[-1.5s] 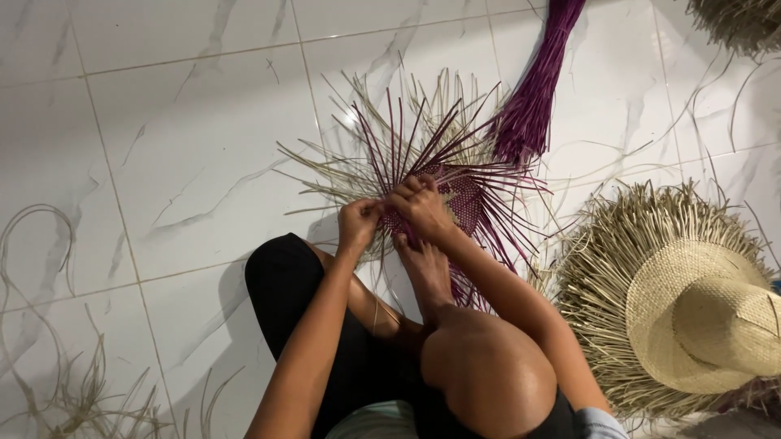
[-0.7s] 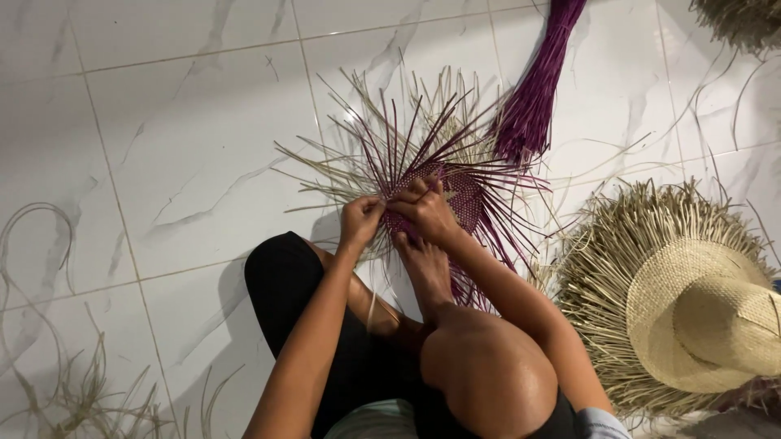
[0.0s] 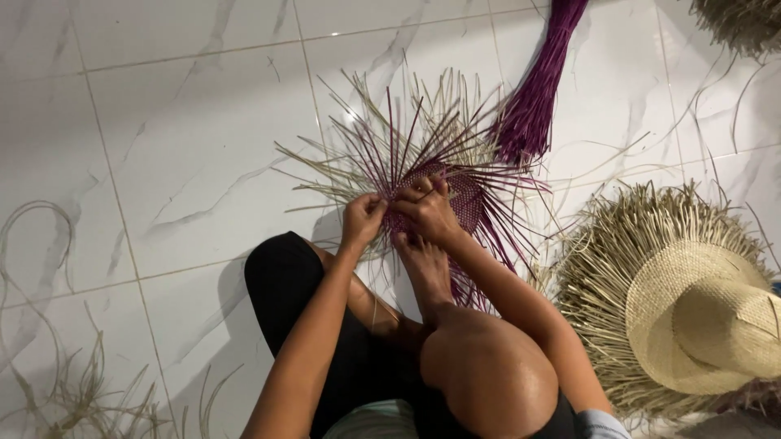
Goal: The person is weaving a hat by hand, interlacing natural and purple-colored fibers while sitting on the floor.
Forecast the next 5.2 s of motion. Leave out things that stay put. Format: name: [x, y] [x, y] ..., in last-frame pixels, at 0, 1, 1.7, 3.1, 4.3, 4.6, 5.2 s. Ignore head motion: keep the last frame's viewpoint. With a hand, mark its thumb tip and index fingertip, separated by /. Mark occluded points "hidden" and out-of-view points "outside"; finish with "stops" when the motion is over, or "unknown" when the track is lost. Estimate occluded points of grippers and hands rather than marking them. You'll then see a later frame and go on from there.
left hand: [385, 204]/[383, 202] [389, 204]/[386, 200] [371, 223]/[368, 217] [377, 211]/[380, 207] [381, 206]/[382, 202] stops
right hand: [395, 212]/[397, 210] [394, 198]/[394, 197] [352, 231]/[353, 240] [382, 193]/[386, 193] [396, 200]/[399, 198] [494, 162]/[509, 150] [380, 201]/[391, 198]

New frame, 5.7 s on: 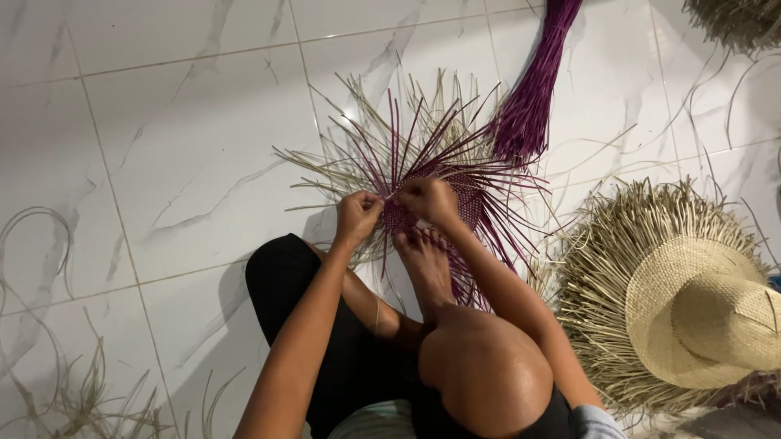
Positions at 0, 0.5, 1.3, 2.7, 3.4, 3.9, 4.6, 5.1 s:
left hand: [382, 204]/[381, 202] [383, 201]/[383, 198] [390, 198]/[388, 195] [388, 196]/[388, 194] [391, 199]/[391, 197] stops

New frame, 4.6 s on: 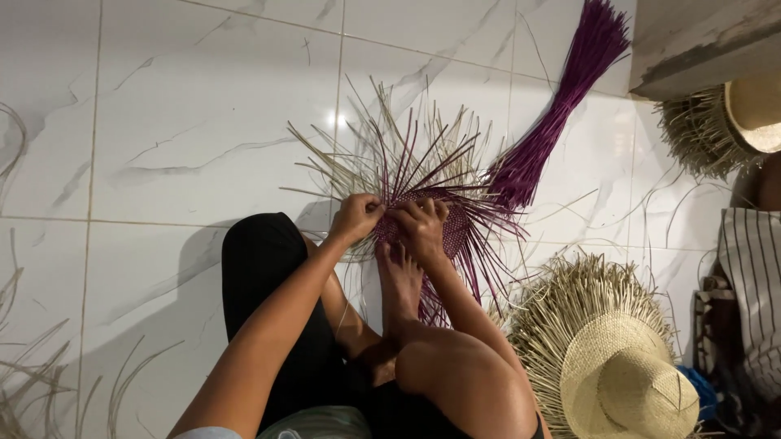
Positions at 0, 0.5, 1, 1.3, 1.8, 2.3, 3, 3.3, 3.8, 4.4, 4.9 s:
left hand: [384, 207]/[382, 206] [386, 211]/[383, 207] [392, 214]/[388, 210] [389, 215]/[386, 207] [364, 216]/[375, 217] [378, 216]/[378, 211] [378, 213]/[377, 211] [374, 206]/[375, 208] [376, 201]/[372, 206] [378, 205]/[378, 204] [384, 213]/[384, 209]
right hand: [391, 218]/[390, 217] [388, 200]/[398, 199] [399, 218]/[397, 214] [398, 211]/[399, 206] [354, 225]/[354, 233] [387, 196]/[393, 198] [388, 205]/[392, 206] [398, 192]/[403, 195] [384, 214]/[386, 215] [405, 207]/[412, 207] [399, 201]/[403, 193]

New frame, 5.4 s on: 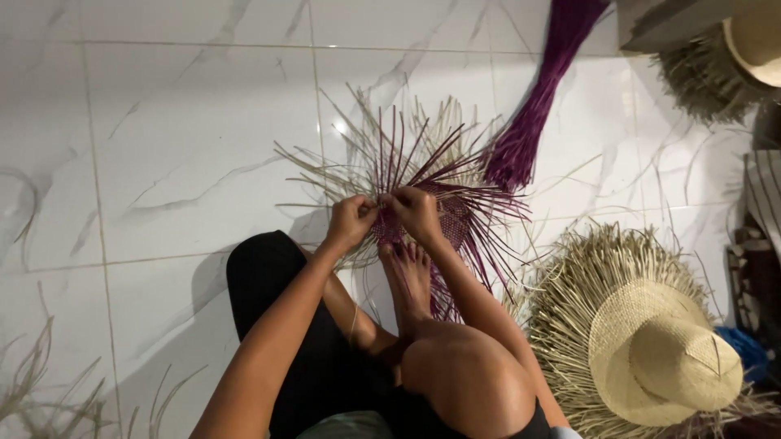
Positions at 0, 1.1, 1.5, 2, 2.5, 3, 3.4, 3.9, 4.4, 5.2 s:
right hand: [382, 201]/[387, 198] [384, 210]/[387, 208] [392, 208]/[396, 205] [384, 207]/[378, 203] [396, 227]/[398, 219] [377, 204]/[383, 199] [381, 211]/[382, 211] [383, 211]/[384, 209] [381, 202]/[386, 196] [385, 208]/[396, 209]

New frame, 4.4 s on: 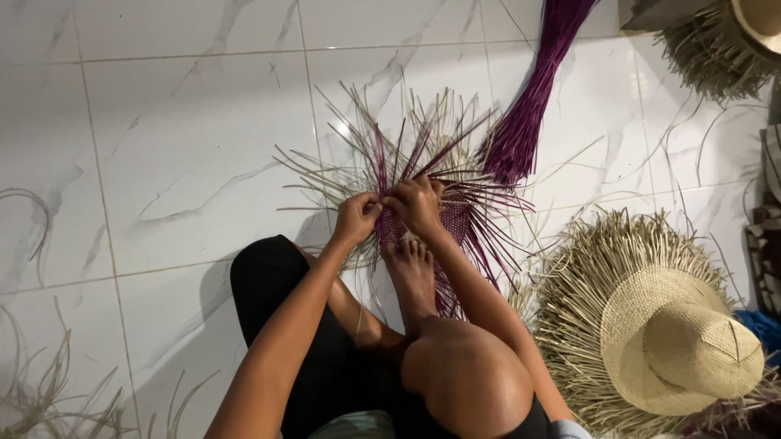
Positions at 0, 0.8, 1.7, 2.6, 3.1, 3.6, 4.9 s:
partly woven purple and natural straw hat: [422, 212] [423, 218] [435, 216] [447, 204] [440, 201] [438, 208] [421, 208]
left hand: [381, 207]/[381, 203] [382, 212]/[382, 206] [403, 201]/[396, 205] [409, 206]/[402, 207] [387, 215]/[382, 210] [379, 217]/[379, 223] [359, 219]/[361, 216]
right hand: [383, 201]/[388, 196] [387, 207]/[398, 208] [390, 235]/[403, 222] [407, 238]/[407, 234] [390, 210]/[387, 205] [352, 243]/[347, 240] [366, 187]/[371, 186]

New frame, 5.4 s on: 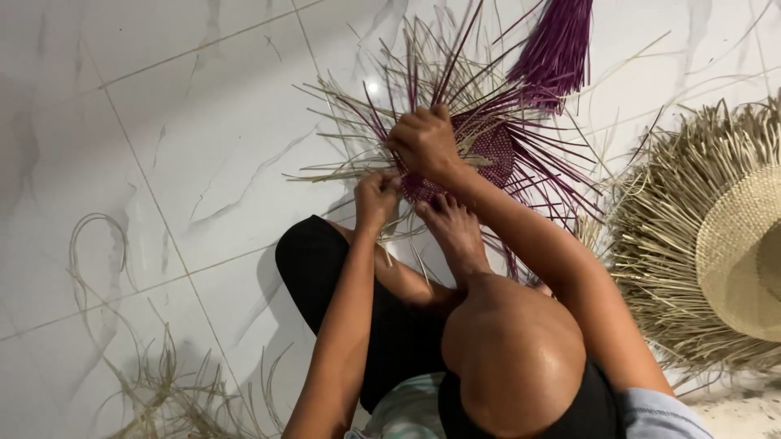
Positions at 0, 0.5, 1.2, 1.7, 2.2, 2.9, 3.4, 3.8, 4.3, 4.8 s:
right hand: [386, 141]/[397, 141] [398, 184]/[408, 179] [397, 191]/[402, 187] [393, 184]/[401, 184] [408, 166]/[417, 166] [396, 165]/[407, 165] [405, 170]/[414, 168] [460, 128]/[464, 123] [394, 182]/[407, 166] [401, 179]/[408, 178]

